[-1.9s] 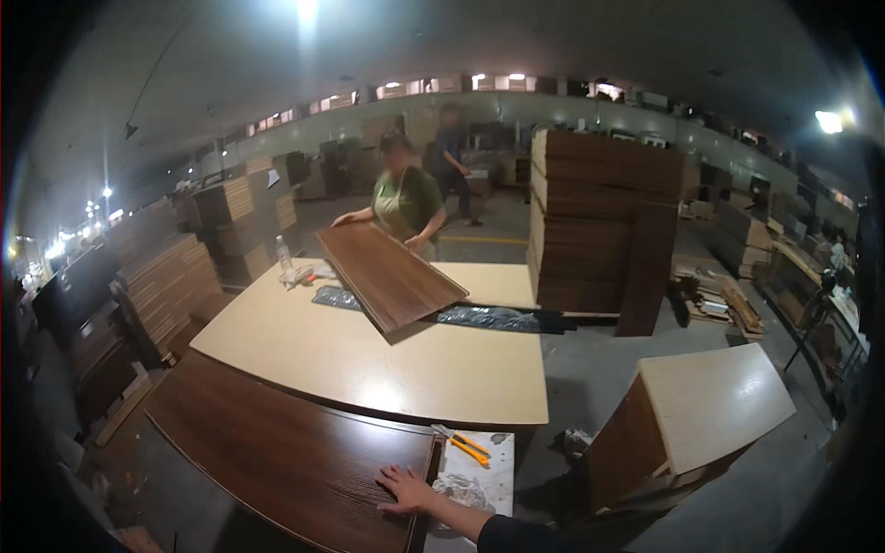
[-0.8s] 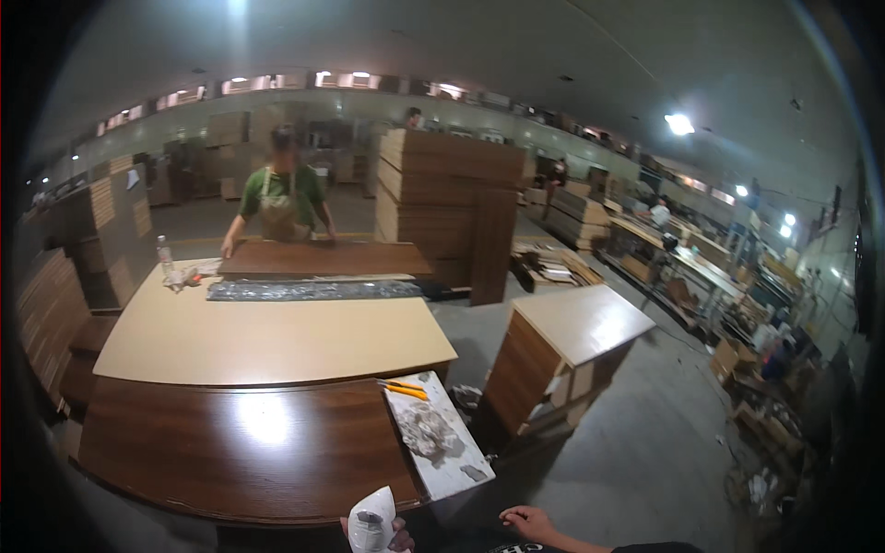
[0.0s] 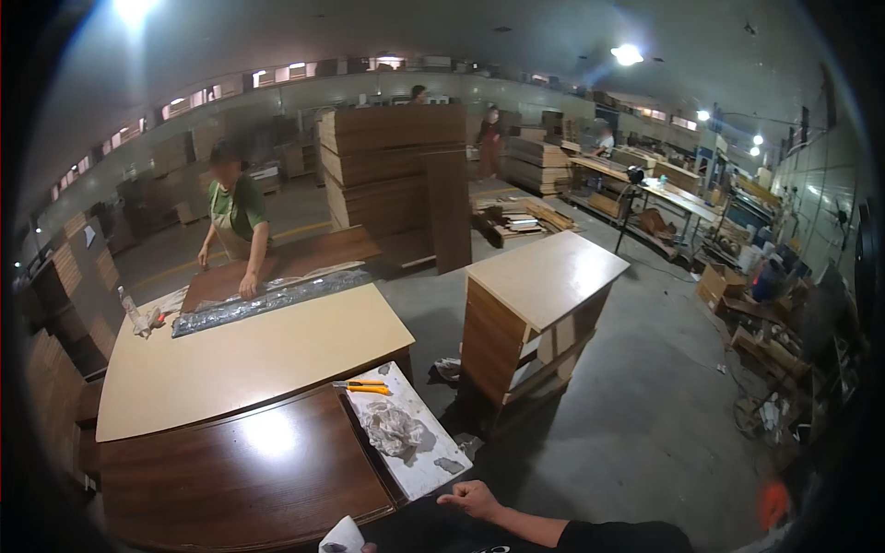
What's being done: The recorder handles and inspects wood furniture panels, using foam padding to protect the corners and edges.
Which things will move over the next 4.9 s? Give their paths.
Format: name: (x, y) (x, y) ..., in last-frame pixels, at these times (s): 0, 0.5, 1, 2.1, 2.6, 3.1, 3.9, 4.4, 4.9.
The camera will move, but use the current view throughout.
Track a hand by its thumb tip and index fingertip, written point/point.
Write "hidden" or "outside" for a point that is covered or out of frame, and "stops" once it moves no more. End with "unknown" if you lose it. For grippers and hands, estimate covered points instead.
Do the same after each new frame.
white glue pouch: (342, 538) hidden hidden outside (359, 541) (359, 540) (357, 542) (351, 545) (339, 549)
long dark brown wood panel: (246, 477) (246, 477) (246, 477) (302, 523) (325, 541) (322, 540) (320, 540) (317, 539) (311, 536)
left hand: outside/(333, 544) (301, 530)/(339, 516) (304, 463)/(337, 445) outside (372, 539)/(319, 548) (375, 538)/(322, 544) (382, 546)/(319, 541) (374, 548)/(318, 544) (361, 552)/(311, 546)
right hand: (440, 497)/(458, 505) (383, 465)/(402, 474) (390, 467)/(410, 475) (281, 434)/(288, 431) (270, 428)/(281, 423) stops

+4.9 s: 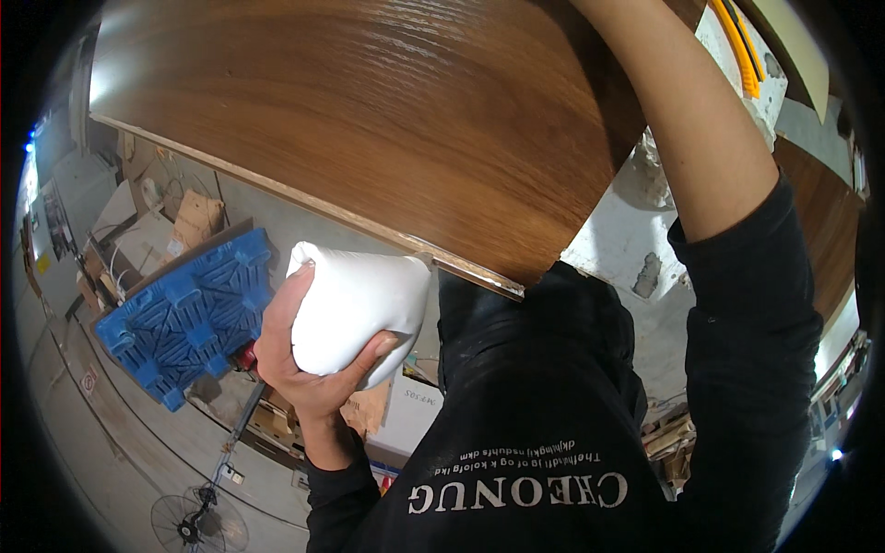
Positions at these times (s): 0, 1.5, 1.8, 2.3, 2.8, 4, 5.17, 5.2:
white glue pouch: (357, 308) (276, 266) (262, 252) (238, 238) (214, 218) (174, 191) (147, 175) (146, 174)
long dark brown wood panel: (366, 100) (283, 80) (270, 69) (252, 70) (240, 71) (259, 54) (263, 38) (262, 38)
left hand: (389, 337)/(306, 271) (298, 284)/(236, 236) (282, 268)/(225, 220) (258, 258)/(210, 209) (233, 236)/(189, 189) (188, 208)/(159, 175) (154, 179)/(138, 161) (152, 178)/(136, 160)

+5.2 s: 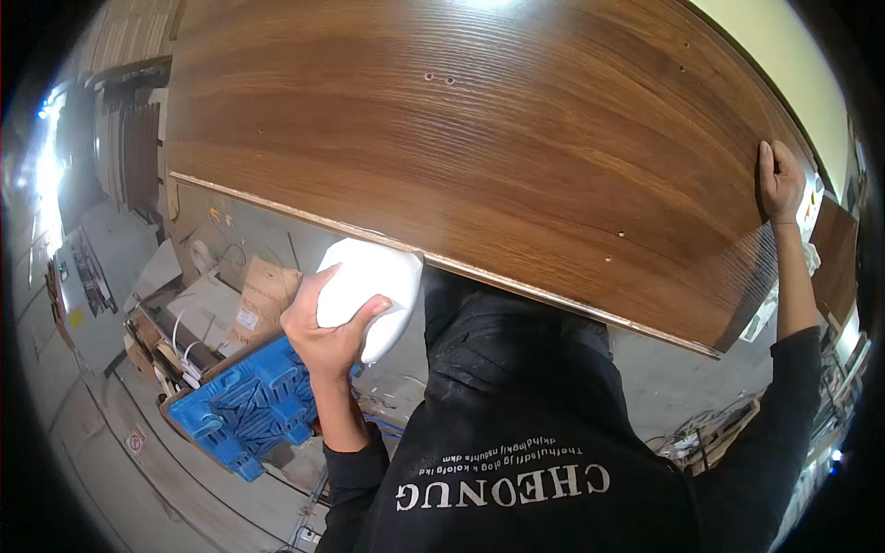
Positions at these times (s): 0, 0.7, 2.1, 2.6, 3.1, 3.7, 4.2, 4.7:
white glue pouch: (371, 292) (315, 267) (291, 238) (315, 233) (271, 223) (231, 214) (222, 208) (202, 203)
long dark brown wood panel: (463, 127) (451, 115) (412, 113) (424, 110) (423, 110) (406, 106) (411, 105) (400, 106)
left hand: (386, 299)/(339, 270) (327, 270)/(289, 247) (299, 243)/(279, 201) (332, 249)/(311, 193) (275, 227)/(257, 188) (238, 213)/(221, 185) (226, 205)/(213, 182) (205, 197)/(194, 180)
right hand: (763, 143)/(772, 161) (691, 83)/(704, 101) outside/(535, 20) outside/(524, 12) outside/(524, 13) outside/(531, 11) outside/(560, 20) outside/(570, 22)

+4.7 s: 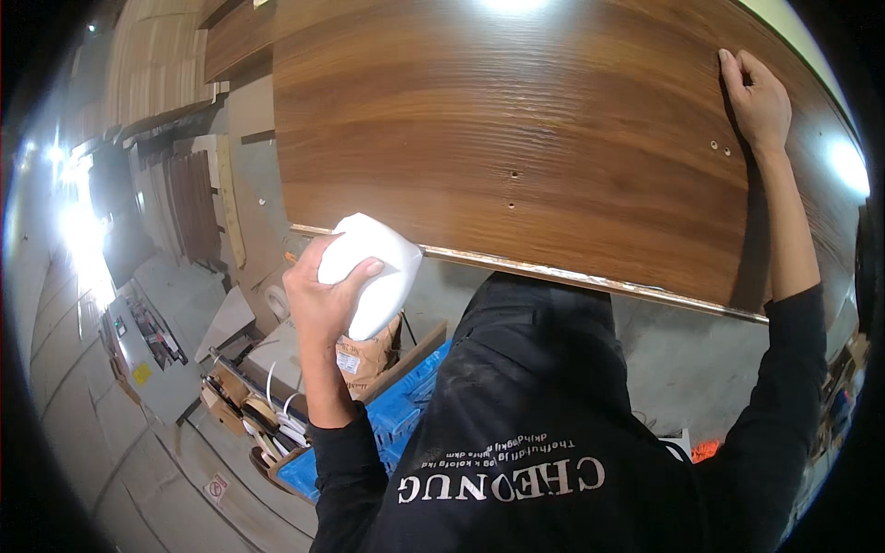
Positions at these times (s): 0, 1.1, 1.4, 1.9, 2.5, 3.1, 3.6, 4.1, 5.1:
white glue pouch: (371, 270) (311, 261) (300, 259) (281, 256) (268, 254) (265, 251) (267, 293) (401, 364) (423, 365)
long dark brown wood panel: (588, 141) (566, 140) (565, 140) (563, 140) (559, 140) (559, 138) (552, 106) (492, 91) (451, 112)
left hand: (377, 261)/(348, 240) (305, 245)/(294, 241) (295, 244)/(284, 239) (276, 239)/(267, 236) (259, 233)/(253, 233) (256, 230)/(248, 230) (235, 295)/(251, 270) (370, 368)/(383, 342) (394, 375)/(402, 345)
right hand: (722, 52)/(737, 73) (732, 62)/(748, 85) (731, 61)/(748, 86) (729, 62)/(746, 86) (731, 63)/(747, 86) (731, 65)/(748, 89) (736, 58)/(743, 71) (372, 232)/(329, 183) (384, 226)/(345, 201)

